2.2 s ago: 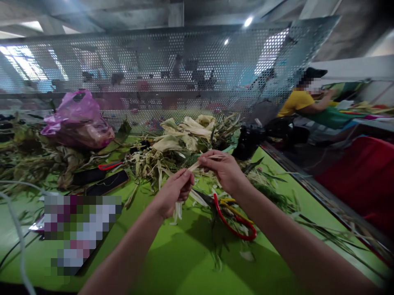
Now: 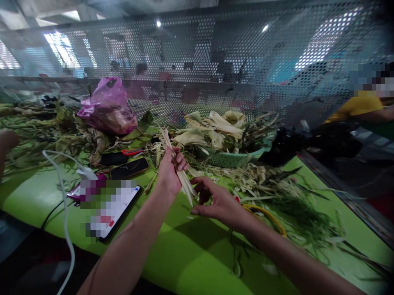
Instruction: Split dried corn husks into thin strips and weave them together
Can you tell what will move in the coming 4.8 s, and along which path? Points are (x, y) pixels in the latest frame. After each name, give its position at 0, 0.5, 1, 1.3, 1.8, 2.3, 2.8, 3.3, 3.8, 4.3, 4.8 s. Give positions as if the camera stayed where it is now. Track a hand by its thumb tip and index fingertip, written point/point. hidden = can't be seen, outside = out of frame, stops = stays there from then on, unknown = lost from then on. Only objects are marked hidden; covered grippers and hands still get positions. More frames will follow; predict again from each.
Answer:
bundle of pale corn husk strips: (178, 166) (179, 166) (181, 166) (182, 166) (196, 173) (211, 181) (218, 176) (197, 170) (194, 173) (177, 203) (182, 218)
red and yellow handled scissors: (254, 212) (254, 212) (254, 212) (254, 212) (254, 212) (254, 212) (254, 212) (252, 219) (264, 235) (292, 257) (317, 287)
thin green tying strand: (236, 254) (236, 254) (236, 254) (236, 254) (236, 254) (236, 254) (236, 254) (236, 254) (236, 254) (236, 254) (245, 263)
left hand: (171, 146)/(178, 151) (174, 146)/(181, 151) (175, 147)/(182, 152) (177, 147)/(185, 153) (204, 158)/(202, 171) (217, 168)/(221, 184) (223, 174)/(218, 183) (204, 162)/(203, 168) (202, 163)/(201, 168) (183, 191)/(182, 197) (191, 206)/(189, 210)
right hand: (191, 210)/(191, 185) (191, 205)/(193, 183) (192, 207)/(193, 184) (190, 199)/(195, 200) (210, 177)/(207, 177) (225, 168)/(224, 171) (237, 162)/(237, 162) (259, 221)/(252, 213) (288, 256)/(275, 241) (310, 261)/(300, 248) (237, 220)/(235, 220)

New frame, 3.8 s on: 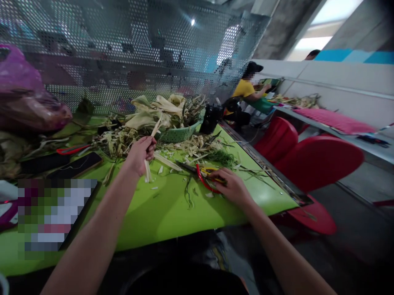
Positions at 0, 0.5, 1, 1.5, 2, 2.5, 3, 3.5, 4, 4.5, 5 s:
bundle of pale corn husk strips: (150, 148) (140, 178) (146, 187) (168, 184) (158, 186) (156, 186) (163, 191) stops
red and yellow handled scissors: (204, 175) (217, 180) (226, 187) stops
thin green tying strand: (188, 193) (188, 193) (195, 196) (190, 188) (216, 191) (229, 178) (182, 189) (187, 189) (192, 189) (192, 189) (178, 193)
left hand: (155, 138)/(155, 142) (143, 165)/(143, 171) (152, 173)/(152, 178) (175, 171)/(175, 177) (161, 171)/(161, 176) (158, 170)/(158, 175) (171, 176)/(170, 179) (173, 178)/(173, 179) (176, 179)/(177, 182) (172, 177)/(172, 181) (173, 175)/(174, 177)
right hand: (217, 183)/(211, 178) (226, 179)/(222, 175) (189, 174)/(188, 175) (188, 179)/(189, 173) (215, 172)/(216, 167) (222, 171)/(225, 160) (178, 186)/(179, 178) (182, 184)/(184, 183) (195, 181)/(195, 179) (197, 178)/(195, 179) (176, 189)/(180, 186)

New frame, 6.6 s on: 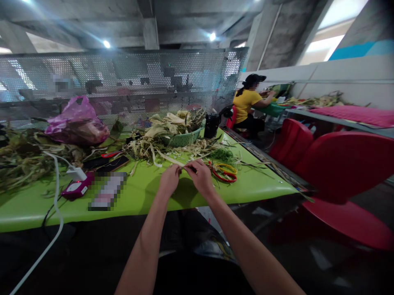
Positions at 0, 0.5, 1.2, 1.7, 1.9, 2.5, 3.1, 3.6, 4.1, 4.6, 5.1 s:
bundle of pale corn husk strips: (179, 171) (175, 177) (167, 177) (165, 175) (165, 175) (165, 174) (167, 169) (175, 172) (175, 172) (166, 171) (166, 171)
thin green tying strand: (186, 168) (184, 172) (179, 172) (180, 170) (180, 170) (180, 170) (178, 171) (182, 171) (184, 169) (177, 173) (176, 174)
left hand: (179, 169)/(181, 173) (180, 175)/(180, 179) (172, 164)/(173, 170) (170, 164)/(171, 168) (169, 163)/(170, 167) (167, 162)/(169, 166) (170, 163)/(172, 167) (179, 172)/(182, 173) (178, 170)/(179, 169) (172, 165)/(174, 168) (171, 166)/(172, 169)
right hand: (187, 168)/(185, 168) (185, 170)/(185, 170) (182, 174)/(182, 174) (183, 173)/(185, 173) (183, 173)/(185, 173) (183, 173)/(184, 174) (182, 174)/(181, 174) (183, 173)/(182, 172) (187, 169)/(187, 169) (179, 176)/(179, 178) (178, 178)/(178, 179)

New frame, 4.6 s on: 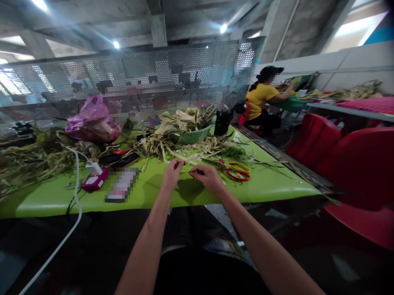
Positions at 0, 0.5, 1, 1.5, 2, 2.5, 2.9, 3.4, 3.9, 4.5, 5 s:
bundle of pale corn husk strips: (177, 168) (176, 168) (177, 168) (191, 173) (180, 167) (179, 168) (189, 171) (179, 166) (176, 165) (173, 165) (184, 166)
thin green tying strand: (188, 170) (187, 171) (187, 171) (197, 168) (188, 170) (187, 171) (196, 167) (186, 170) (184, 173) (193, 163) (189, 166)
left hand: (183, 163)/(184, 165) (182, 163)/(183, 166) (182, 164)/(183, 167) (195, 175)/(197, 175) (184, 163)/(185, 164) (184, 165)/(184, 167) (194, 173)/(195, 174) (182, 161)/(182, 163) (180, 160)/(179, 162) (176, 159)/(176, 159) (186, 163)/(189, 161)
right hand: (190, 173)/(190, 175) (189, 175)/(188, 176) (189, 176)/(188, 177) (197, 166)/(197, 166) (190, 174)/(189, 173) (190, 174)/(187, 176) (197, 167)/(195, 167) (190, 175)/(187, 174) (190, 177)/(185, 177) (198, 165)/(197, 163) (189, 162)/(190, 164)

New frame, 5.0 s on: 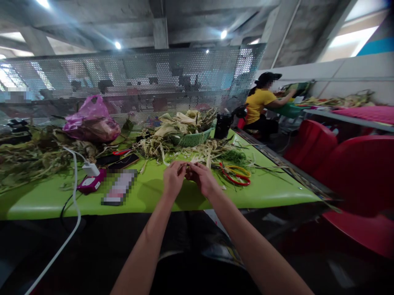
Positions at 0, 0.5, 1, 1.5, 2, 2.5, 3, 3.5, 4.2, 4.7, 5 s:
bundle of pale corn husk strips: (185, 169) (188, 172) (188, 179) (190, 173) (189, 175) (188, 178) (190, 178) (185, 181) (186, 185) (187, 187) (188, 189)
left hand: (187, 166)/(190, 164) (187, 167)/(188, 171) (189, 170)/(189, 166) (193, 174)/(196, 170) (189, 166)/(193, 169) (193, 173)/(197, 173) (192, 174)/(191, 175) (192, 172)/(187, 172) (190, 174)/(186, 175) (192, 177)/(191, 175) (191, 176)/(190, 176)
right hand: (190, 165)/(190, 167) (198, 166)/(199, 168) (197, 168)/(198, 167) (197, 167)/(199, 171) (198, 166)/(198, 167) (198, 168)/(198, 169) (197, 171)/(197, 170) (192, 172)/(191, 172) (197, 175)/(197, 176) (191, 171)/(195, 174) (192, 169)/(193, 178)

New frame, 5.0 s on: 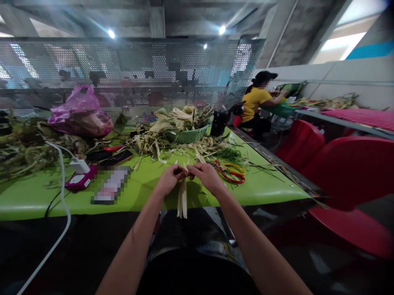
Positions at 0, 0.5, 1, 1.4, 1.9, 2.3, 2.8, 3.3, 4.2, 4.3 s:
left hand: (187, 173)/(186, 174) (186, 172)/(185, 171) (185, 173)/(182, 170) (185, 174)/(185, 169) (184, 171)/(187, 169) (184, 171)/(187, 168) (182, 168)/(179, 168) stops
right hand: (188, 167)/(188, 175) (189, 171)/(189, 171) (190, 171)/(188, 171) (190, 173)/(189, 173) (191, 171)/(188, 167) (191, 172)/(189, 170) (195, 174)/(193, 173) (190, 170)/(189, 172) stops

